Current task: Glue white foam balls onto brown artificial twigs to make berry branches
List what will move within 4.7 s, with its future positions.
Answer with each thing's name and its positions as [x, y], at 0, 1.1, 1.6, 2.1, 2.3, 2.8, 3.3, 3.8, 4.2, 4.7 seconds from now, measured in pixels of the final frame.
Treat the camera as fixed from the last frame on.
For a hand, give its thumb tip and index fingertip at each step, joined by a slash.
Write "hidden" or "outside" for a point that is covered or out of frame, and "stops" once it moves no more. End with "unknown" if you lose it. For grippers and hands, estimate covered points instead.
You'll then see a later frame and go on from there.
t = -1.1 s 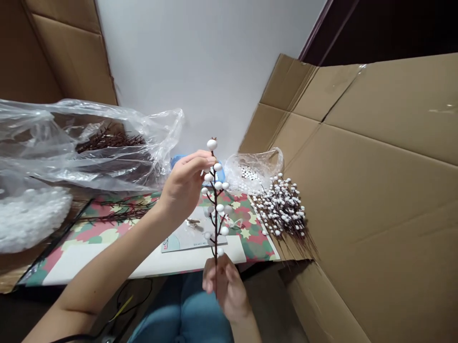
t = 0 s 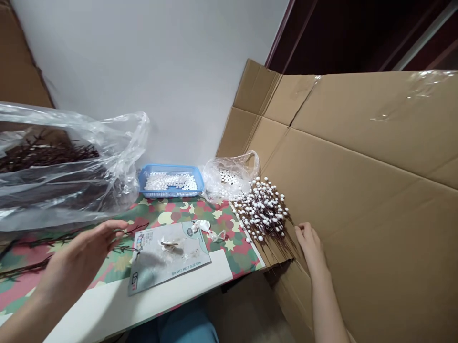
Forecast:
brown artificial twig: hidden hidden hidden hidden hidden [85, 242] [99, 231] [139, 235] [149, 233] [151, 234]
small brown cardboard piece: [170, 245] [170, 245] [170, 245] [170, 245] [170, 245] [170, 245] [168, 246] [178, 229] [176, 232] [167, 236]
left hand: [104, 221]/[117, 226] [13, 273]/[28, 273] [20, 262]/[32, 260] [28, 249]/[38, 248] [58, 253]/[62, 253] [76, 242]/[75, 245] [77, 269]/[69, 280] [128, 261]/[133, 263] [138, 257]/[146, 257] [137, 257]/[147, 260]

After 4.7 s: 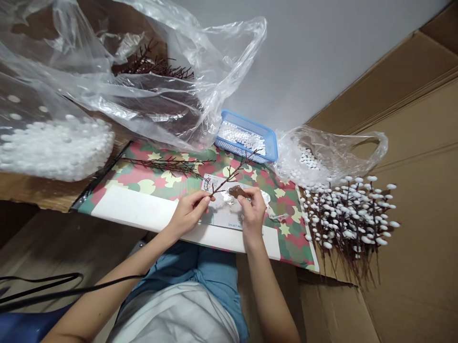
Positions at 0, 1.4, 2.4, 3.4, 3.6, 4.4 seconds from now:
small brown cardboard piece: [237, 191] [254, 187] [249, 186] [253, 181] [255, 181] [261, 180]
right hand: [240, 195]/[240, 195] [256, 191]/[259, 189] [252, 191]/[253, 189] [256, 185]/[256, 182] [257, 185]/[257, 182] [265, 184]/[265, 181]

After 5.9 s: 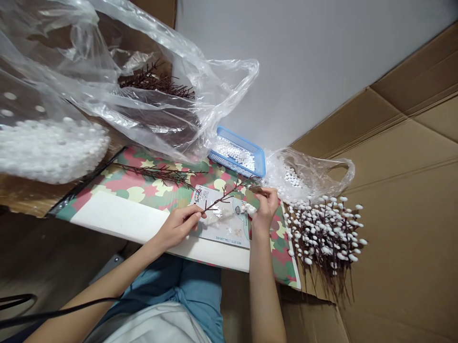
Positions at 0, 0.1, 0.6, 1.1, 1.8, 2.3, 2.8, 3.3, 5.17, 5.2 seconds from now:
brown artificial twig: [218, 201] [218, 201] [218, 202] [218, 203] [219, 204] [218, 204] [217, 201] [209, 195] [275, 80] [275, 82]
small brown cardboard piece: [256, 190] [256, 190] [255, 190] [260, 190] [270, 193] [265, 189] [258, 203] [235, 231] [238, 225] [238, 225]
left hand: [201, 214]/[206, 220] [201, 214]/[206, 220] [201, 213]/[205, 220] [201, 215]/[205, 221] [202, 215]/[205, 222] [201, 216]/[206, 223] [201, 215]/[205, 220] [198, 216]/[199, 219] [270, 114]/[268, 120] [270, 115]/[268, 121]
right hand: [259, 194]/[259, 192] [259, 194]/[258, 192] [258, 194]/[258, 192] [264, 194]/[262, 192] [272, 197]/[272, 195] [268, 194]/[268, 192] [260, 208]/[260, 204] [243, 229]/[239, 225] unknown

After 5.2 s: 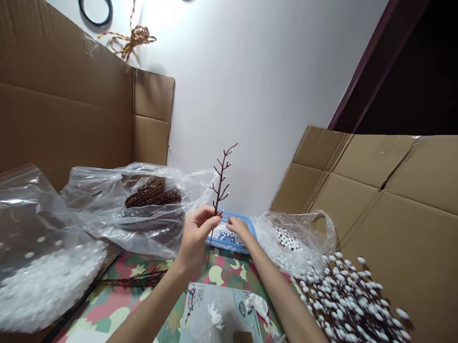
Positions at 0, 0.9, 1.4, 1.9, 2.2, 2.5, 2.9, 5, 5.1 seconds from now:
brown artificial twig: [218, 199] [242, 215] [243, 218] [243, 220] [244, 220] [245, 221] [245, 221] [209, 207] [211, 208]
left hand: [221, 216]/[221, 220] [235, 230]/[232, 239] [238, 236]/[237, 245] [240, 238]/[238, 247] [239, 239]/[238, 248] [239, 240]/[238, 250] [239, 242]/[238, 251] [214, 212]/[213, 216] [217, 215]/[212, 219]
right hand: [227, 218]/[229, 220] [247, 230]/[248, 232] [249, 233]/[250, 237] [250, 236]/[250, 241] [249, 237]/[248, 242] [249, 239]/[248, 244] [249, 239]/[248, 244] [220, 224]/[222, 226] [224, 215]/[223, 219]

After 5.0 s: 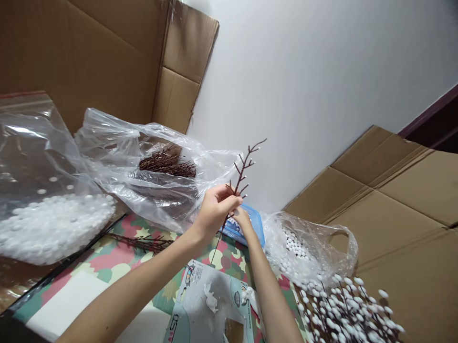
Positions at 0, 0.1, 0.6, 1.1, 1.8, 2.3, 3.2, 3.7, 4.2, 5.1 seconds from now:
brown artificial twig: [235, 192] [239, 194] [256, 212] [257, 216] [257, 218] [256, 219] [243, 206] [243, 209] [241, 215] [214, 264]
white foam ball: hidden hidden [270, 220] [269, 224] [267, 225] [266, 226] hidden hidden hidden [219, 267]
left hand: [241, 200]/[238, 203] [244, 204]/[238, 208] [262, 221]/[250, 225] [260, 225]/[253, 232] [257, 227]/[252, 234] [257, 228]/[254, 235] [250, 208]/[247, 213] [251, 208]/[245, 214] [249, 222]/[237, 226] [222, 262]/[214, 265]
right hand: [230, 210]/[230, 213] [238, 204]/[235, 206] [270, 220]/[271, 221] [269, 224]/[271, 229] [269, 226]/[272, 232] [266, 227]/[270, 235] [273, 216]/[273, 211] [279, 237]/[283, 236] [286, 222]/[289, 221] [241, 257]/[239, 258]

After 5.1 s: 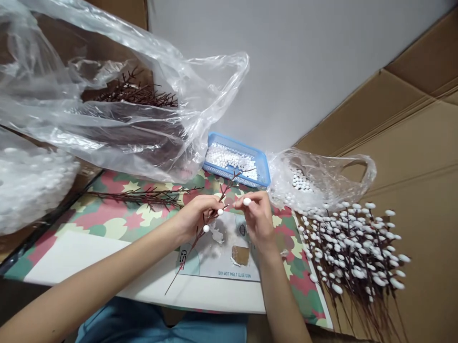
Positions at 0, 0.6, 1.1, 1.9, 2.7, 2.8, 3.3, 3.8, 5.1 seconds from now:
brown artificial twig: [215, 210] [212, 213] [213, 214] [212, 215] [215, 213] [215, 213] [206, 202] [204, 201] [206, 217]
white foam ball: [220, 212] [218, 218] [219, 219] [220, 220] [221, 218] [222, 219] [213, 211] [211, 205] hidden
white foam ball: [247, 201] [235, 210] [233, 211] [229, 213] [232, 211] [232, 211] [221, 202] [217, 197] hidden
left hand: [223, 207]/[215, 210] [222, 213]/[218, 217] [223, 214]/[215, 217] [224, 215]/[216, 218] [222, 205]/[221, 206] [223, 207]/[222, 208] [214, 197]/[211, 202] [210, 192]/[209, 195] [216, 204]/[213, 207]
right hand: [246, 199]/[244, 200] [234, 214]/[237, 208] [231, 215]/[236, 210] [226, 216]/[231, 213] [230, 213]/[234, 210] [230, 214]/[233, 210] [248, 170]/[247, 173] [239, 162]/[238, 166] [227, 200]/[224, 206]

